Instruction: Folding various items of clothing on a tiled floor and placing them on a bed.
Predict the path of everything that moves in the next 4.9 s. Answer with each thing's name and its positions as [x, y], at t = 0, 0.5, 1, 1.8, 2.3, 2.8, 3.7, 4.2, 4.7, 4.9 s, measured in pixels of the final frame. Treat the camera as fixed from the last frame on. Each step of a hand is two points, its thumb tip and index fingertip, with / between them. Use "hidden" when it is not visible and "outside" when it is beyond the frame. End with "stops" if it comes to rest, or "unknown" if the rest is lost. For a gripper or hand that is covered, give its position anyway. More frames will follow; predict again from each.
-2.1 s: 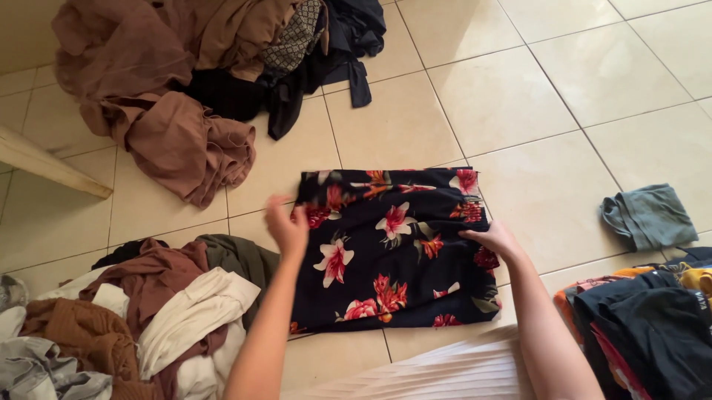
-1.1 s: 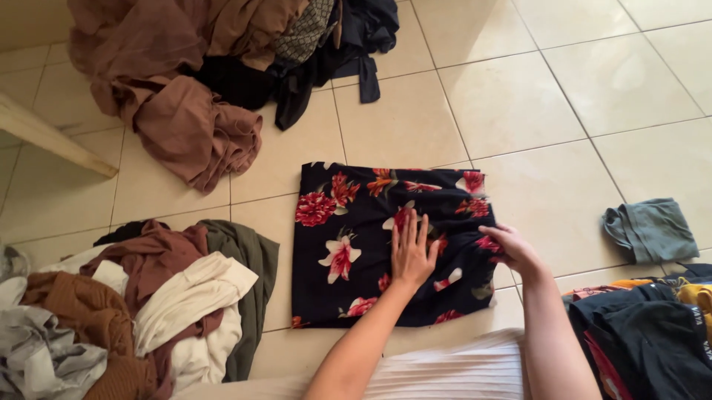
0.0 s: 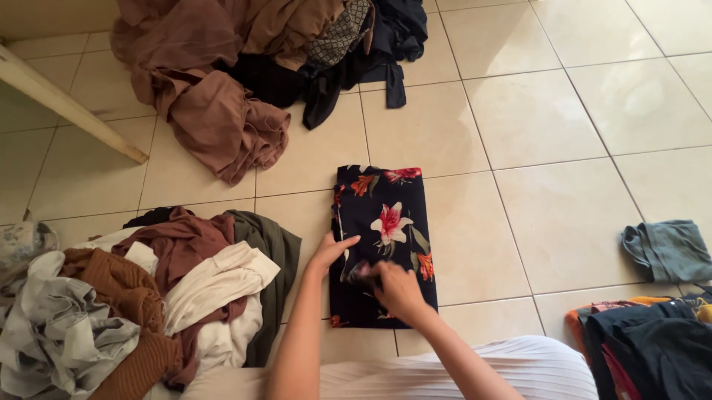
navy floral garment: [383, 247] [382, 250] [384, 251] [389, 251] [393, 233] [398, 232] [402, 230] [402, 230] [402, 230] [404, 246]
left hand: [357, 236]/[354, 232] [347, 224]/[338, 225] [381, 236]/[377, 214] [340, 283]/[361, 261] [349, 231]/[348, 241] [358, 213]/[352, 218] [390, 222]/[388, 200] [382, 207]/[372, 189] [376, 213]/[370, 197] [381, 222]/[380, 212]
right hand: [373, 294]/[376, 263] [390, 271]/[397, 244] [387, 250]/[390, 225] [443, 278]/[419, 260] [435, 235]/[436, 239] [436, 224]/[446, 223] [393, 223]/[391, 204] [432, 206]/[435, 191] [435, 211]/[438, 197] [432, 222]/[431, 207]

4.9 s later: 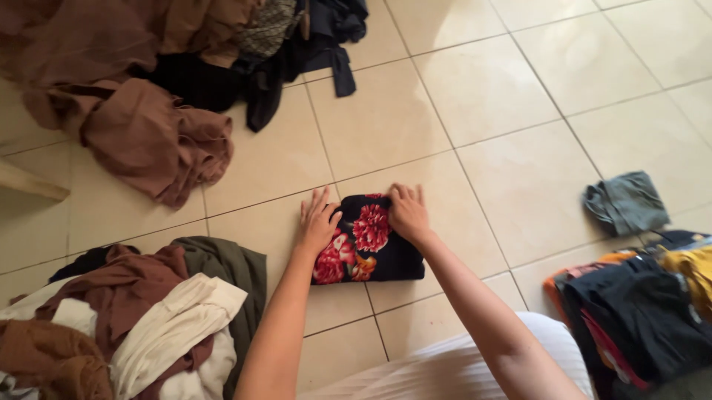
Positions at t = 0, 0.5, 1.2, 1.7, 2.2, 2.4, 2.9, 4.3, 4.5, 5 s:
navy floral garment: [367, 239] [369, 273] [460, 276] outside outside outside outside outside outside hidden
left hand: [341, 214]/[339, 203] [359, 236]/[355, 227] [442, 281]/[425, 246] outside outside outside outside [546, 330]/[503, 276] [420, 333]/[380, 278] outside
right hand: [392, 206]/[390, 190] [373, 253]/[385, 256] [496, 264]/[480, 263] outside outside outside outside outside outside [489, 376]/[466, 303]

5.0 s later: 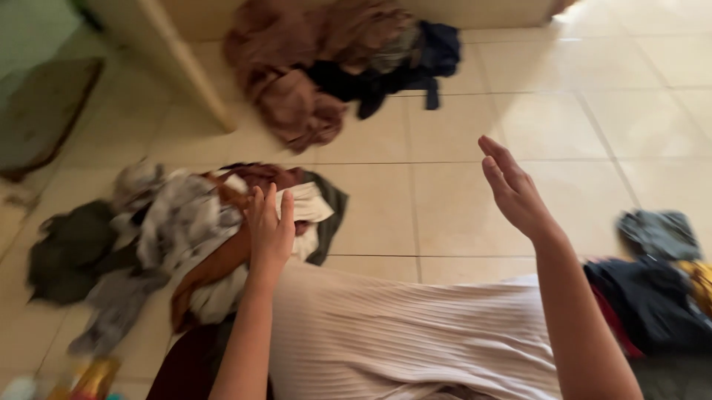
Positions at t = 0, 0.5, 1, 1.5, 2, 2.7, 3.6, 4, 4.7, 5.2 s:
light grey shirt: [184, 217] [184, 217] [184, 217] [184, 212] [217, 209] [332, 175] [413, 199] [410, 211] [414, 211] [426, 201]
left hand: [288, 195]/[272, 183] [215, 236]/[203, 229] [198, 236]/[190, 231] [221, 236]/[200, 228] [218, 241]/[185, 225] [288, 201]/[260, 201] [297, 154]/[292, 159] [341, 195]/[332, 186] [368, 271]/[361, 250] [363, 204]/[359, 205]
right hand: [486, 159]/[483, 139] [361, 168]/[358, 152] [279, 185]/[278, 172] [202, 218]/[194, 186] [253, 199]/[249, 198] [383, 140]/[380, 138] [537, 143]/[539, 141] [505, 160]/[503, 157] [445, 203]/[443, 199] [432, 236]/[435, 231]

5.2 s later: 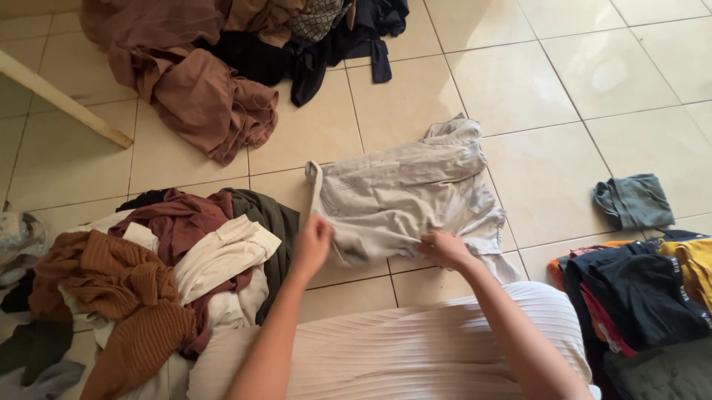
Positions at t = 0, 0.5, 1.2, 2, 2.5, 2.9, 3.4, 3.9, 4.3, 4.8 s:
light grey shirt: [403, 202] [402, 202] [400, 208] [385, 223] [392, 218] [380, 225] [367, 232] [378, 241] [377, 238] [366, 235]
left hand: [333, 232]/[329, 233] [338, 220]/[333, 219] [324, 230]/[324, 219] [385, 254]/[373, 234] [369, 233]/[374, 230] [323, 219]/[324, 212] [303, 227]/[307, 214] [338, 237]/[336, 228] [351, 251]/[333, 231] [312, 217]/[327, 212]
right hand: [419, 248]/[421, 240] [389, 247]/[386, 229] [498, 152]/[504, 140] [416, 196]/[401, 204] [387, 230]/[390, 228] [433, 195]/[424, 196] [415, 228]/[419, 224] [417, 223]/[418, 214] [435, 201]/[426, 202] [418, 244]/[419, 222]

